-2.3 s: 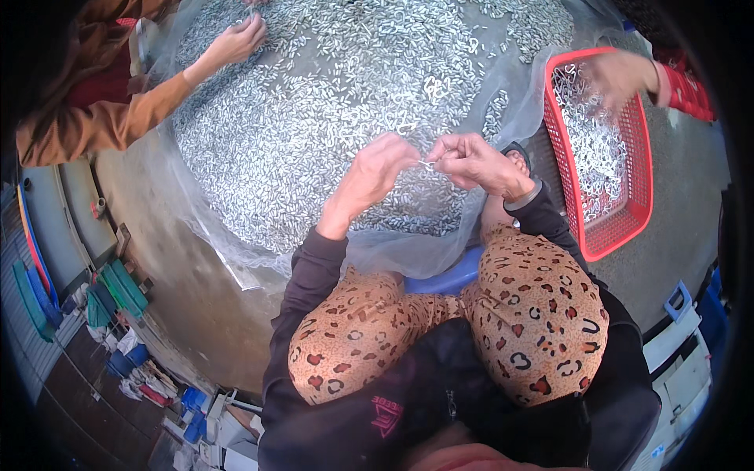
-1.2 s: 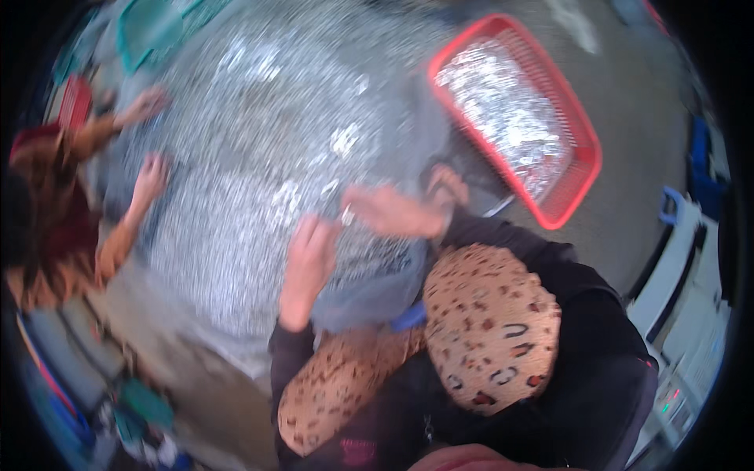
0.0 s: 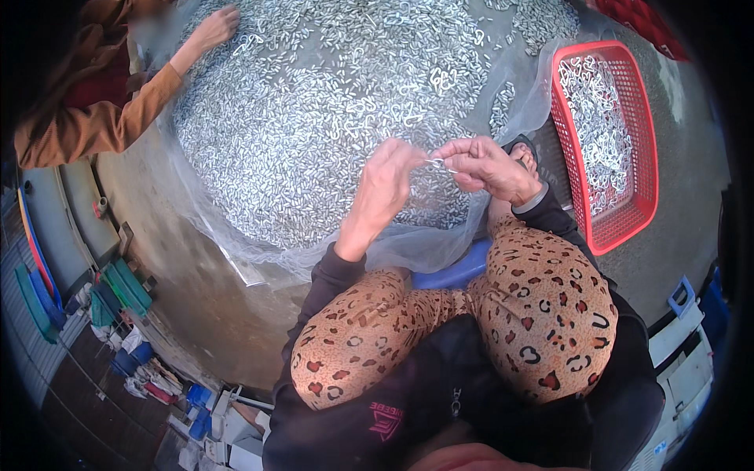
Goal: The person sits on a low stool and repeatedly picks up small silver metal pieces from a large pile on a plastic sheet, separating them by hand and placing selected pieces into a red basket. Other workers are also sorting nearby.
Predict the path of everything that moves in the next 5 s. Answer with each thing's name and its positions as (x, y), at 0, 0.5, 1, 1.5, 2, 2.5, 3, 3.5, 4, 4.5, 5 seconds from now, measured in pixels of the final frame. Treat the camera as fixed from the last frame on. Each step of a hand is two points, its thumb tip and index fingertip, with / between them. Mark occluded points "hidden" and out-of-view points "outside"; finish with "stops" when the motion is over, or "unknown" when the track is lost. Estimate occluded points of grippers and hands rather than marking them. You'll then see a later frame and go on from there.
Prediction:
bunch of curled silver pieces: hidden hidden hidden hidden hidden (486, 136) (435, 118) (474, 142) (466, 142) (516, 122) (484, 122)
bunch of curled silver pieces: hidden hidden hidden hidden hidden hidden (321, 135) hidden hidden hidden (366, 154)
left hand: (411, 160)/(422, 154) (412, 161)/(414, 154) (418, 157)/(420, 150) (422, 158)/(423, 150) (311, 135)/(341, 152) (359, 126)/(347, 125) (331, 141)/(331, 131) (384, 155)/(373, 153) (380, 160)/(364, 159) (358, 142)/(362, 141) (372, 128)/(381, 149)
right hand: (449, 163)/(433, 161) (432, 150)/(422, 152) (440, 148)/(428, 150) (441, 152)/(427, 154) (458, 153)/(460, 150) (475, 127)/(473, 134) (424, 123)/(424, 121) (456, 154)/(460, 150) (443, 142)/(443, 145) (514, 108)/(517, 131) (492, 112)/(489, 115)

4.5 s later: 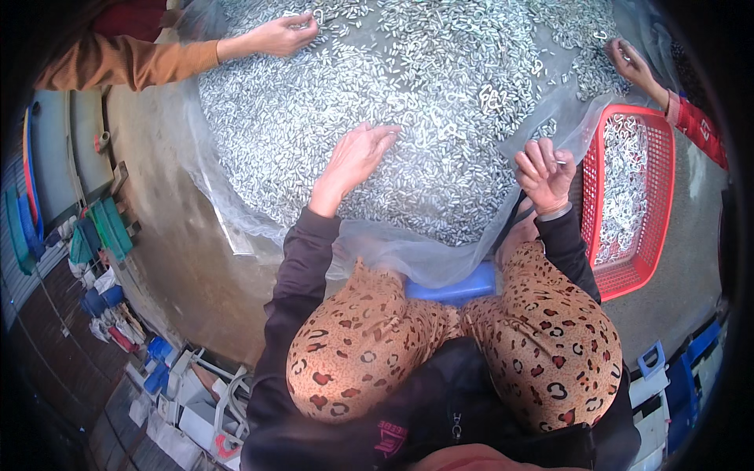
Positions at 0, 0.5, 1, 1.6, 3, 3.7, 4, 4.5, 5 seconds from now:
bunch of curled silver pieces: (556, 164) (527, 155) hidden hidden (509, 153) (496, 112) (476, 122) (478, 125) (495, 149)
bunch of curled silver pieces: hidden (397, 152) (362, 140) hidden (362, 122) (382, 122) (396, 120) hidden hidden
left hand: (391, 137)/(394, 136) (411, 127)/(414, 150) (370, 111)/(367, 134) (422, 141)/(414, 138) (368, 94)/(362, 113) (388, 108)/(401, 105) (391, 108)/(420, 102) (445, 115)/(437, 111) (390, 100)/(398, 97)
right hand: (559, 150)/(554, 172) (539, 148)/(533, 149) (448, 133)/(451, 122) (481, 141)/(481, 140) (499, 127)/(515, 147) (473, 115)/(476, 116) (475, 118)/(471, 113) (465, 131)/(459, 115) (484, 124)/(473, 119)

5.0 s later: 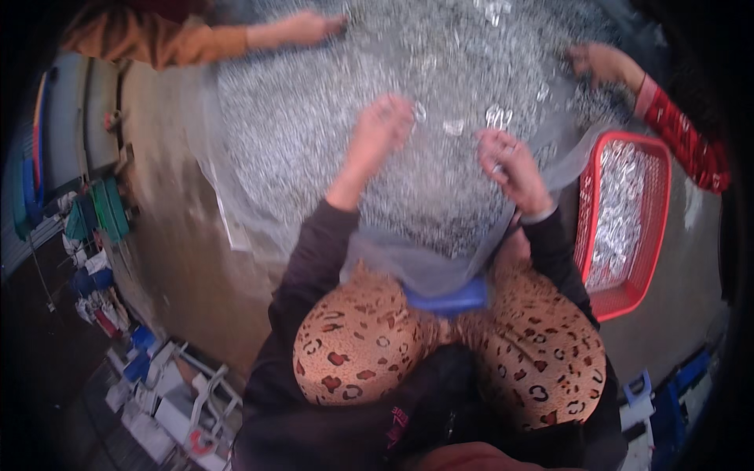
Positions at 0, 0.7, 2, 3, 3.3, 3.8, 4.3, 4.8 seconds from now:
bunch of curled silver pieces: hidden (395, 121) (393, 126) (387, 128) (385, 129) (443, 150) (495, 175) hidden
left hand: (406, 116)/(414, 114) (420, 132)/(415, 130) (411, 102)/(406, 118) (432, 136)/(428, 127) (398, 114)/(391, 115) (406, 145)/(397, 140) (489, 173)/(507, 154) (383, 121)/(381, 109)
right hand: (490, 146)/(480, 140) (461, 140)/(469, 139) (481, 144)/(486, 154) (488, 142)/(490, 153) (479, 149)/(474, 158) (489, 168)/(477, 172) (484, 172)/(484, 144) (655, 221)/(660, 212)

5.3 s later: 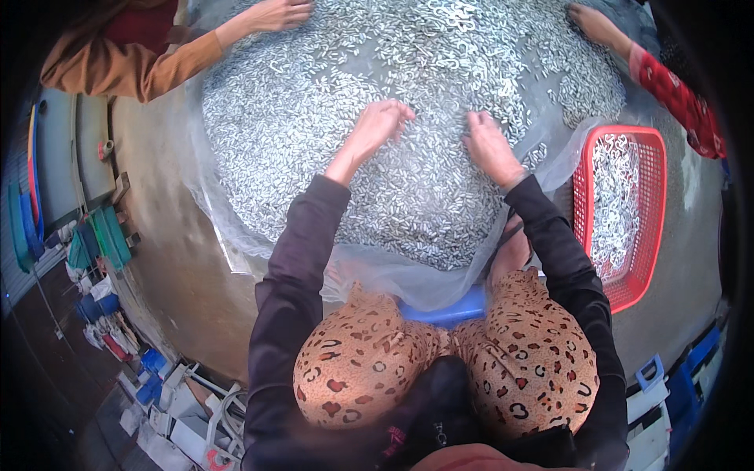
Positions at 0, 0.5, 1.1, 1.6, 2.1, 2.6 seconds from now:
left hand: (395, 112)/(406, 117) (438, 169)/(434, 158) (413, 161)/(414, 159) (425, 169)/(424, 159) (431, 175)/(435, 172) (431, 162)/(432, 156)
right hand: (469, 137)/(471, 120) (457, 161)/(447, 140) (465, 170)/(452, 143) (448, 170)/(439, 165) (458, 170)/(444, 167) (466, 169)/(452, 156)

